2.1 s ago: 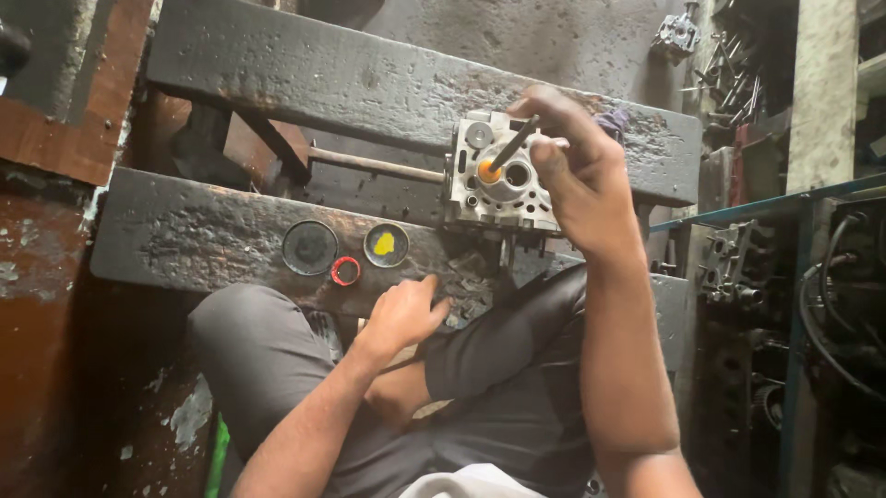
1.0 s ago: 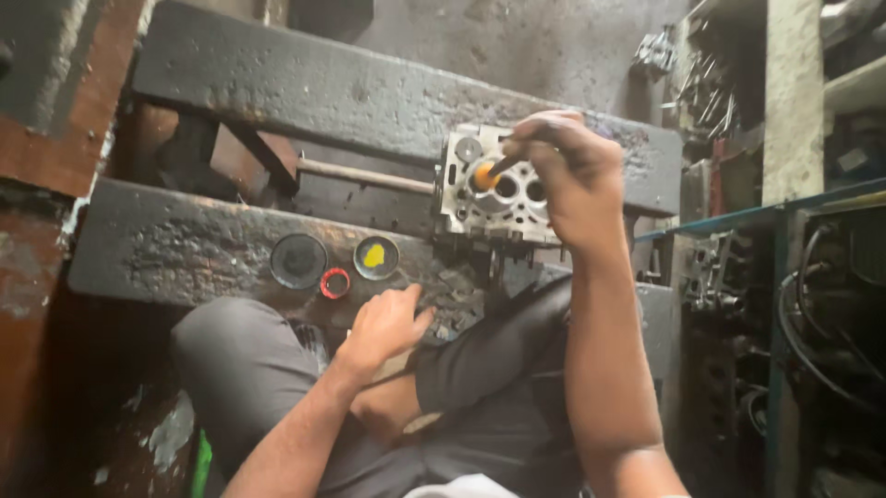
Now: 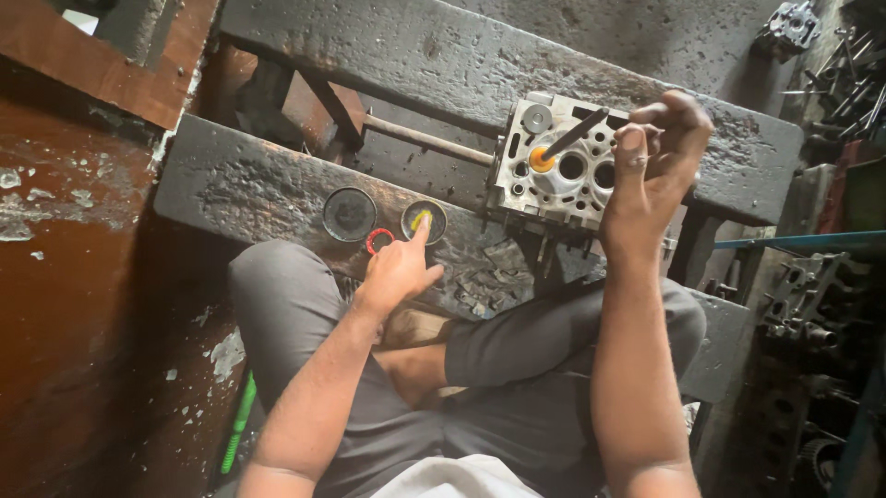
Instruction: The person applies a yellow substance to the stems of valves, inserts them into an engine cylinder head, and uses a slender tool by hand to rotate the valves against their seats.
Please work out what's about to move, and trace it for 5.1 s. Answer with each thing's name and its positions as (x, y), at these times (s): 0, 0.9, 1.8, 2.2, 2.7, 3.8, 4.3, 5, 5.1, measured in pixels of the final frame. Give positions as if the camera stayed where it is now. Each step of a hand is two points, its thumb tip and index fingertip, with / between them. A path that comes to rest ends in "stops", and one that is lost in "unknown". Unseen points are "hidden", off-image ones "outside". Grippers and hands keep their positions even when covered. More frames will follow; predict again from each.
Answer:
valve lapping stick with orange suction cup: (570, 137) (570, 137) (574, 139) (573, 134) (603, 135) (563, 128) (563, 145) (544, 156) (541, 158)
left hand: (437, 272)/(419, 215) (437, 275)/(425, 222) (495, 194)/(520, 150) (491, 196)/(520, 147) (485, 198)/(520, 146) (489, 193)/(513, 144) (489, 284)/(488, 273) (546, 70)/(568, 8) (590, 46)/outside
right hand: (629, 128)/(660, 105) (635, 134)/(667, 107) (567, 150)/(591, 107) (552, 141)/(591, 110) (611, 125)/(631, 106) (548, 135)/(551, 122) (623, 53)/(589, 119) (661, 71)/(607, 34) (638, 85)/(612, 42)

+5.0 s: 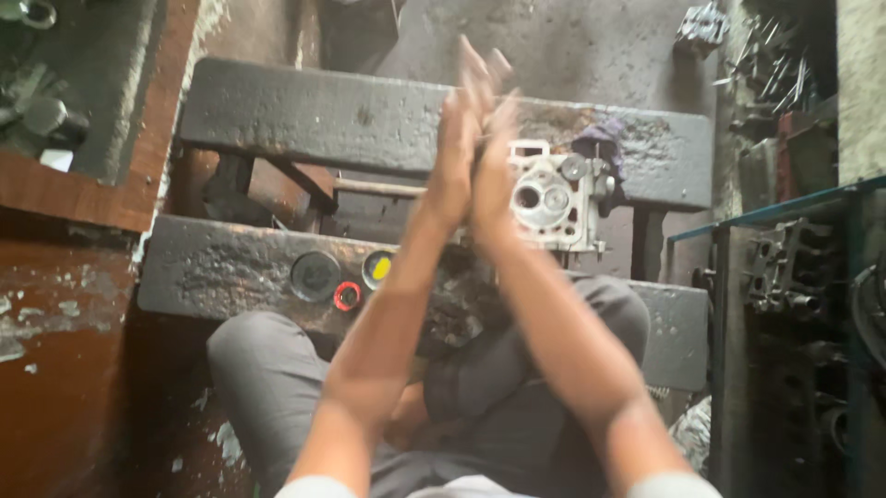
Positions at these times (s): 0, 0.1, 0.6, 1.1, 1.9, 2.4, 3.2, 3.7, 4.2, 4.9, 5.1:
valve lapping stick with orange suction cup: (453, 186) (452, 188) (475, 187) (485, 177) (482, 167) (478, 161) (471, 170) (459, 178) (493, 144) (464, 168) (475, 167)
left hand: (422, 119)/(443, 61) (442, 95)/(474, 35) (487, 163)/(474, 88) (507, 205)/(462, 122) (498, 217)/(464, 136) (494, 225)/(463, 131) (436, 162)/(444, 105) (320, 230)/(324, 201) (476, 107)/(455, 88) (431, 109)/(446, 63) (453, 274)/(436, 201)
right hand: (530, 96)/(488, 73) (517, 111)/(498, 77) (523, 118)/(523, 95) (536, 101)/(555, 75) (534, 99)/(523, 87) (538, 80)/(556, 56) (499, 121)/(520, 93) (428, 117)/(447, 167) (511, 40)/(472, 40) (494, 133)/(507, 103) (543, 78)/(538, 74)

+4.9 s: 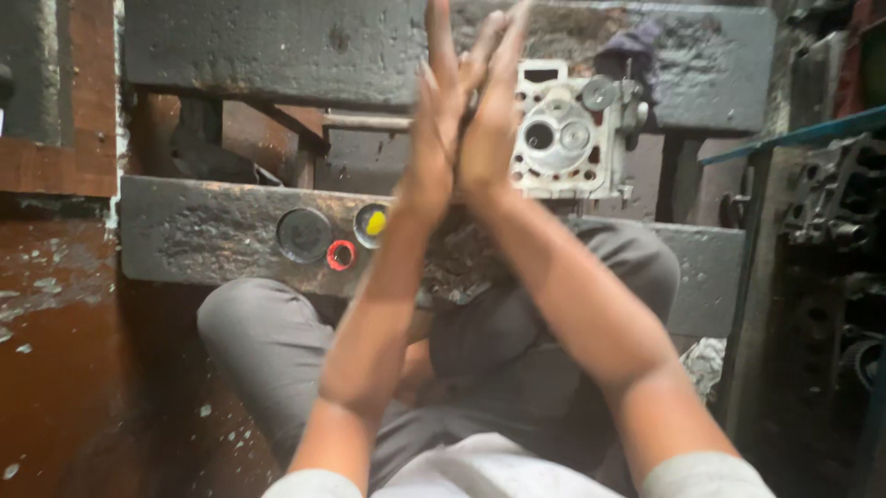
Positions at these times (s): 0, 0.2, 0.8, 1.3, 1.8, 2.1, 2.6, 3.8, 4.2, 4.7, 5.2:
valve lapping stick with orange suction cup: (468, 111) (483, 107) (465, 150) (449, 151) (451, 149) (459, 143) (448, 140) (461, 110) (487, 109) (487, 97) (483, 95)
left hand: (418, 37)/outside (456, 253)/(434, 158) (259, 187)/(257, 173) (269, 181)/(270, 172) (284, 176)/(285, 169) (291, 176)/(291, 166) (289, 167)/(289, 158) (302, 174)/(300, 164) (367, 230)/(368, 200) (395, 253)/(391, 206) (401, 257)/(395, 212)
right hand: (507, 59)/(523, 14) outside (469, 120)/(458, 119) (503, 116)/(471, 135) (456, 112)/(476, 106) (467, 94)/(458, 97) (447, 112)/(461, 53) (473, 101)/(459, 105) (485, 108)/(514, 74) (487, 104)/(513, 99) (485, 97)/(510, 107)

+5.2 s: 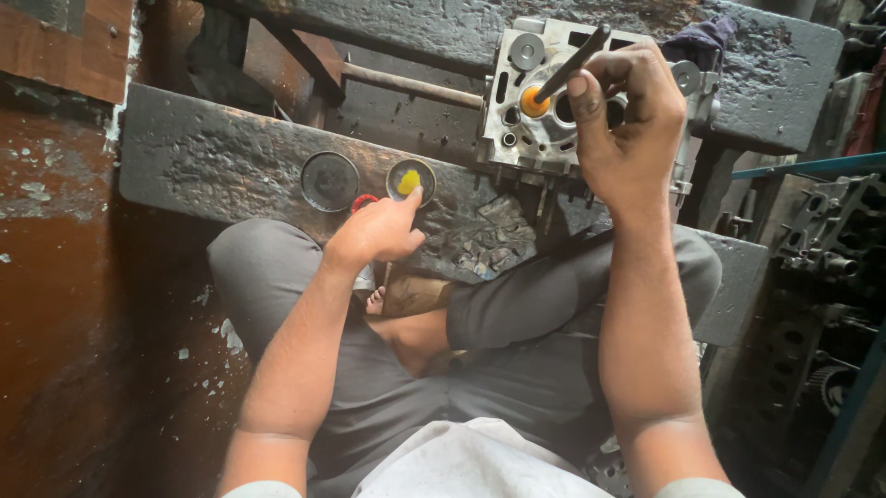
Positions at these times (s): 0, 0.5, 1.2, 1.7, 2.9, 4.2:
valve lapping stick with orange suction cup: (568, 69) (571, 75) (582, 62) (609, 64) (572, 73) (555, 123)
left hand: (416, 235)/(413, 188) (420, 178)/(428, 146) (475, 146)/(515, 90) (473, 150)/(517, 87) (469, 153)/(516, 88) (493, 266)/(482, 234)
right hand: (572, 71)/(590, 87) (569, 91)/(596, 42) (565, 73)/(599, 38) (604, 54)/(611, 36) (562, 78)/(557, 57) outside/(599, 74)

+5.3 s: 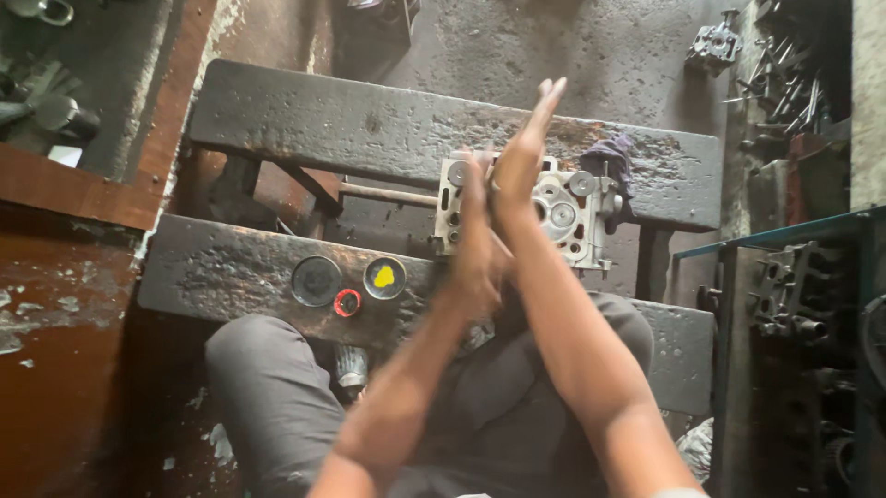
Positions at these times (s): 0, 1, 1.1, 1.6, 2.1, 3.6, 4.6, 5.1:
valve lapping stick with orange suction cup: (491, 187) (445, 196) (461, 186) (473, 173) (472, 188) (459, 202) (468, 204) (479, 197)
left hand: (485, 207)/(471, 157) (401, 87)/(441, 42) (439, 141)/(459, 89) (440, 165)/(454, 114) (346, 272)/(328, 244) (441, 312)/(433, 299) (447, 309)/(436, 298) (392, 307)/(381, 274)
right hand: (506, 108)/(564, 81) (476, 170)/(481, 136) (502, 148)/(502, 118) (509, 137)/(520, 109) (476, 178)/(467, 164) (479, 175)/(475, 173) (460, 186)/(471, 178) (500, 154)/(499, 185)

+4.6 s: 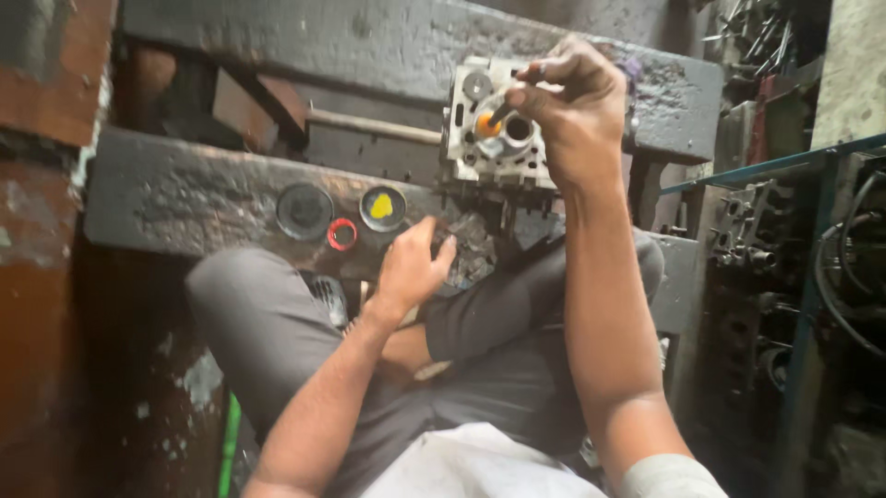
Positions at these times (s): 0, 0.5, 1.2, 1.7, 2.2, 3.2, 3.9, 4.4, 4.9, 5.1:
valve lapping stick with orange suction cup: (505, 108) (512, 103) (505, 89) (505, 89) (505, 89) (499, 91) (502, 88) (523, 82) (503, 94) (494, 87)
left hand: (450, 239)/(435, 228) (389, 238)/(373, 202) (413, 246)/(369, 195) (426, 244)/(372, 195) (424, 243)/(375, 199) (399, 211)/(392, 176) (426, 169)/(454, 115) (425, 171)/(454, 110) (419, 167)/(452, 106) (414, 177)/(443, 122)
right hand: (504, 82)/(517, 73) (552, 44)/(537, 89) (568, 80)/(577, 56) (586, 64)/(570, 81) (586, 62)/(571, 81) (504, 95)/(519, 58) (497, 83)/(510, 62) (539, 57)/(547, 45) (497, 78)/(496, 69) (472, 82)/(503, 78)

